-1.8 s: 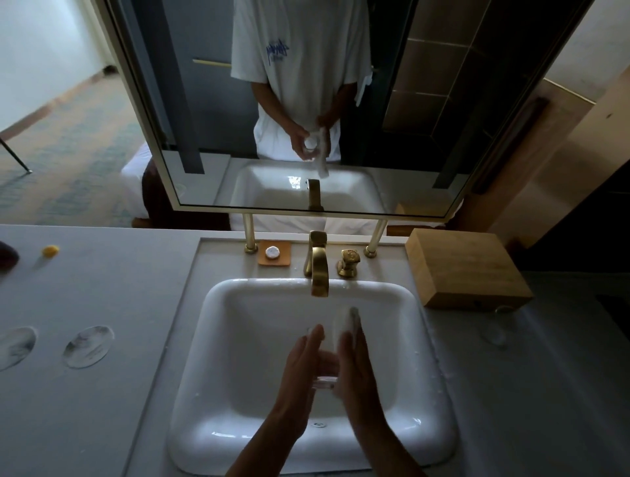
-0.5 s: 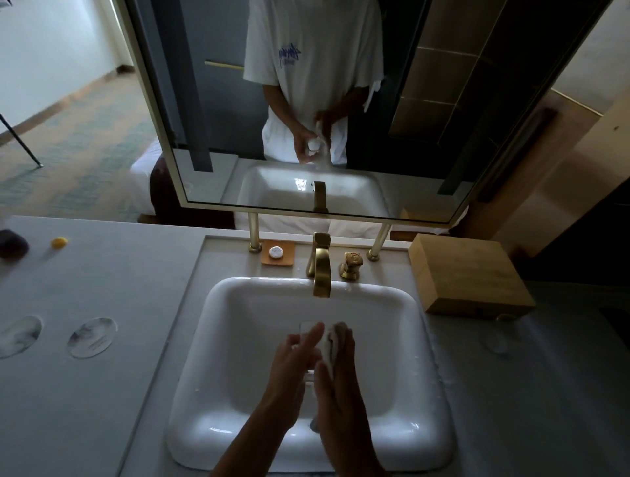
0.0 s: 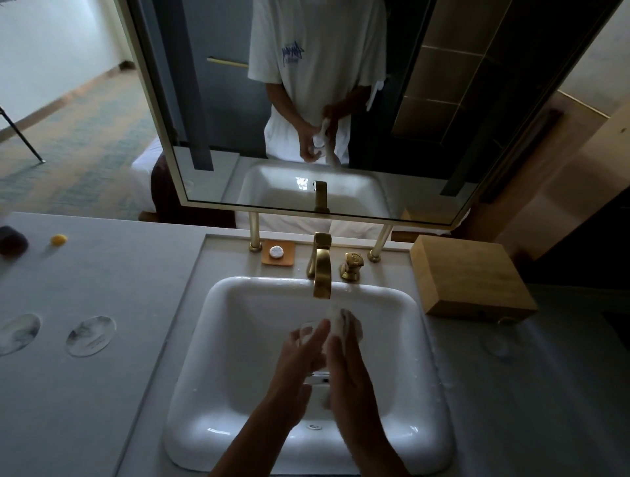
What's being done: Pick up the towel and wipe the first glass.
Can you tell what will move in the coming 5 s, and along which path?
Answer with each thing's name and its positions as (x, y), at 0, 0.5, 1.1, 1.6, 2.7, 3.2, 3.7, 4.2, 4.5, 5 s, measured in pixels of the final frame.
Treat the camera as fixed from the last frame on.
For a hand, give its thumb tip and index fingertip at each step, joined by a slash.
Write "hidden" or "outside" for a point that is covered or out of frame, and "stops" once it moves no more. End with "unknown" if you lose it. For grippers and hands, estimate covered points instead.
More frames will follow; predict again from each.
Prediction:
clear drinking glass: (317, 354) (327, 359) (324, 351) (324, 357) (378, 407) (384, 411) (398, 409) (402, 404) (418, 397) (330, 392)
small white towel: (343, 331) (347, 340) (333, 393) (333, 406) (505, 406) (497, 405) (491, 396) stops
left hand: (337, 325)/(338, 334) (346, 330)/(340, 341) (344, 360)/(322, 316) (344, 372)/(326, 325) (385, 400)/(366, 378) (403, 407)/(372, 383) (417, 403)/(385, 380) (420, 414)/(391, 381) (430, 408)/(403, 372) (333, 409)/(308, 367)
right hand: (327, 342)/(341, 315) (340, 344)/(331, 343) (359, 359)/(323, 357) (359, 370)/(325, 365) (468, 386)/(481, 382) (491, 415)/(482, 380) (478, 395)/(474, 367) (420, 410)/(398, 373) (433, 409)/(412, 367) (340, 413)/(332, 368)

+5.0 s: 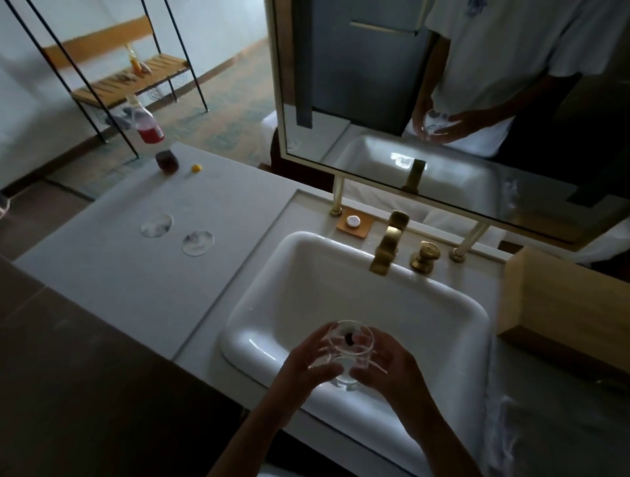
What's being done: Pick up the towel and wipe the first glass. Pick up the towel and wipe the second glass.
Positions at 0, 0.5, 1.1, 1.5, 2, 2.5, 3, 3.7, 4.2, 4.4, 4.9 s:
clear drinking glass: (348, 354) (240, 291) (190, 237) stops
left hand: (344, 368)/(337, 324) (223, 295)/(230, 273) (180, 248)/(183, 224) (179, 234)/(182, 216) (183, 241)/(183, 218) (171, 231)/(172, 219) (194, 261)/(201, 239) (293, 360)/(297, 327) (388, 401)/(383, 369) (401, 418)/(385, 397) (375, 417)/(370, 413)
right hand: (349, 374)/(356, 334) (233, 297)/(245, 272) (170, 238)/(187, 219) (182, 240)/(198, 221) (183, 241)/(197, 222) (204, 229)/(209, 224) (219, 258)/(245, 233) (334, 383)/(359, 351) (439, 430)/(456, 397) (462, 442)/(475, 418) (567, 461)/(600, 462)

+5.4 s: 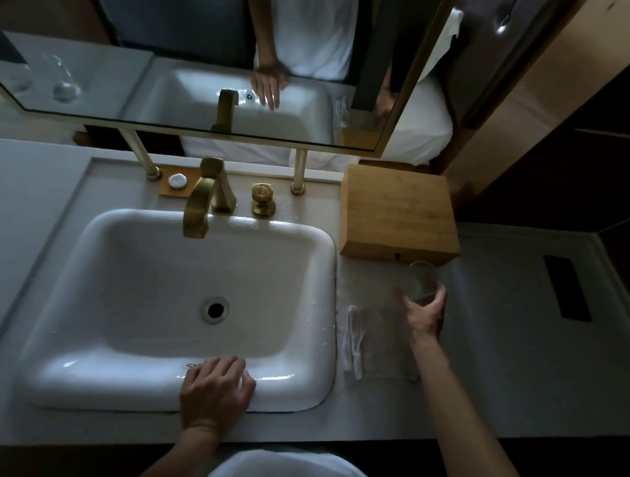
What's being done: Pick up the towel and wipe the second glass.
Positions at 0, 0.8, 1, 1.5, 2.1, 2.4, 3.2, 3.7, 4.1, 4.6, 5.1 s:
clear drinking glass: (421, 283) (394, 297) (338, 318) (207, 327) (181, 336) (177, 334) (173, 342) (174, 324) (168, 328) (180, 320) (190, 315)
small white towel: (381, 342) (381, 342) (381, 342) (381, 342) (382, 343) (386, 341) (329, 325) (198, 295) (176, 327) (183, 328) (197, 324)
left hand: (241, 377)/(237, 378) (243, 375)/(241, 378) (226, 360)/(233, 360) (187, 364)/(190, 312) (177, 342)/(179, 317) (176, 341)/(178, 314) (155, 341)/(172, 314) (143, 297)/(162, 309) (149, 301)/(150, 312) (158, 294)/(176, 300) (160, 297)/(163, 302)
right hand: (395, 288)/(431, 281) (375, 314)/(405, 283) (313, 342)/(337, 304) (194, 348)/(208, 322) (339, 324)/(373, 334) (341, 337)/(359, 341) (344, 322)/(331, 307) (163, 315)/(161, 318) (124, 388)/(117, 335) (125, 357)/(134, 341) (136, 359)/(154, 322)

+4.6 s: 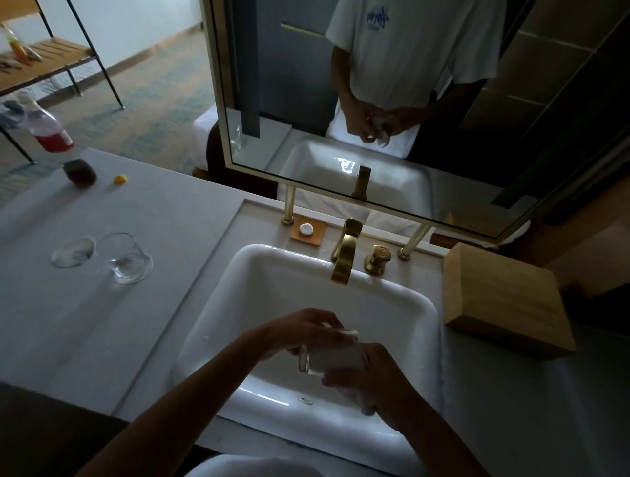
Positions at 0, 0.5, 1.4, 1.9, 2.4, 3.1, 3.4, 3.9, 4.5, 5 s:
small white towel: (345, 364) (346, 363) (351, 377) (351, 349) (350, 345) (346, 345) (345, 353) (346, 347) (333, 359) (363, 350)
left hand: (348, 330)/(347, 337) (343, 332)/(336, 337) (343, 319)/(343, 328) (335, 309)/(337, 333) (334, 303)/(341, 331) (335, 309)/(341, 333) (335, 316)/(334, 332) (337, 313)/(339, 337) (337, 332)/(337, 336) (335, 343)/(343, 327)
right hand: (323, 378)/(324, 366) (319, 382)/(324, 352) (331, 380)/(328, 359) (331, 378)/(324, 359) (330, 366)/(324, 348) (335, 363)/(324, 345) (321, 378)/(318, 354) (336, 371)/(323, 350) (328, 387)/(322, 373) (356, 345)/(349, 348)

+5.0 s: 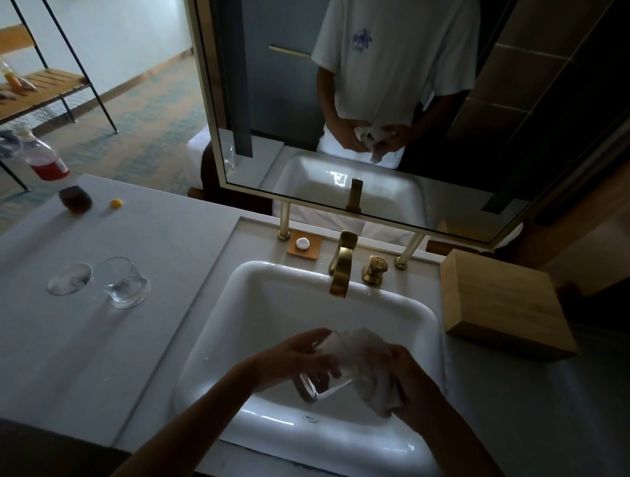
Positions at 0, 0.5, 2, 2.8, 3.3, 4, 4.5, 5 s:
clear drinking glass: (323, 372) (324, 339) (322, 347) (321, 343) (329, 344) (332, 347) (328, 344) (332, 342)
small white towel: (364, 364) (342, 345) (341, 363) (345, 342) (349, 323) (354, 335) (329, 387) (333, 390)
left hand: (335, 358)/(343, 341) (328, 318)/(343, 331) (334, 321)/(325, 326) (333, 317)/(335, 326) (339, 314)/(354, 327) (344, 324)/(346, 333) (352, 353)/(327, 313) (347, 359)/(330, 313)
right hand: (356, 359)/(350, 363) (322, 362)/(342, 320) (322, 357)/(343, 334) (334, 343)/(360, 307) (346, 323)/(353, 299) (360, 314)/(337, 323) (354, 353)/(323, 350) (362, 354)/(329, 350)

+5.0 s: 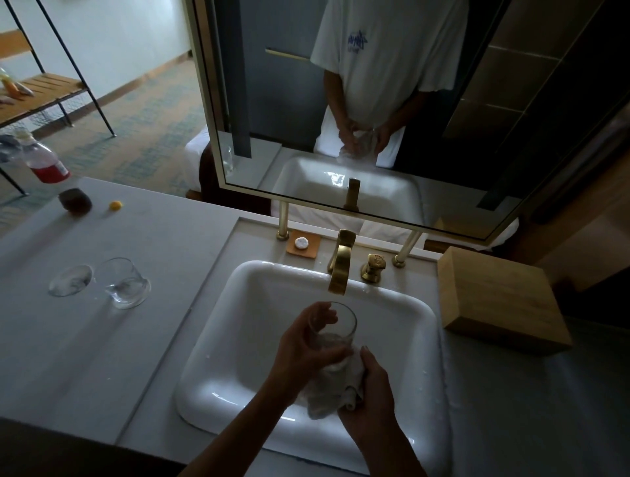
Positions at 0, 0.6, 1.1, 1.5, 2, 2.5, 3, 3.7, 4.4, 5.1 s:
clear drinking glass: (332, 336) (324, 331) (333, 364) (325, 376) (341, 358) (335, 363) (364, 383) (367, 381) (333, 364) (186, 351)
small white towel: (334, 384) (354, 383) (371, 335) (341, 376) (354, 375) (444, 370) (591, 410) (514, 419) (508, 416) hidden
left hand: (347, 353)/(330, 309) (341, 336)/(326, 298) (347, 342)/(338, 329) (344, 340)/(338, 347) (335, 331)/(330, 339) (322, 344)/(343, 359) (352, 364)/(363, 371) (357, 364)/(367, 373) (329, 368)/(317, 352) (169, 379)/(178, 327)
right hand: (362, 348)/(329, 345) (382, 347)/(356, 342) (365, 317)/(353, 341) (325, 393)/(317, 371) (342, 372)/(336, 357) (457, 362)/(430, 345) (577, 407)/(567, 422) (461, 373)/(478, 385) (337, 359)/(330, 353) (202, 375)/(198, 334)

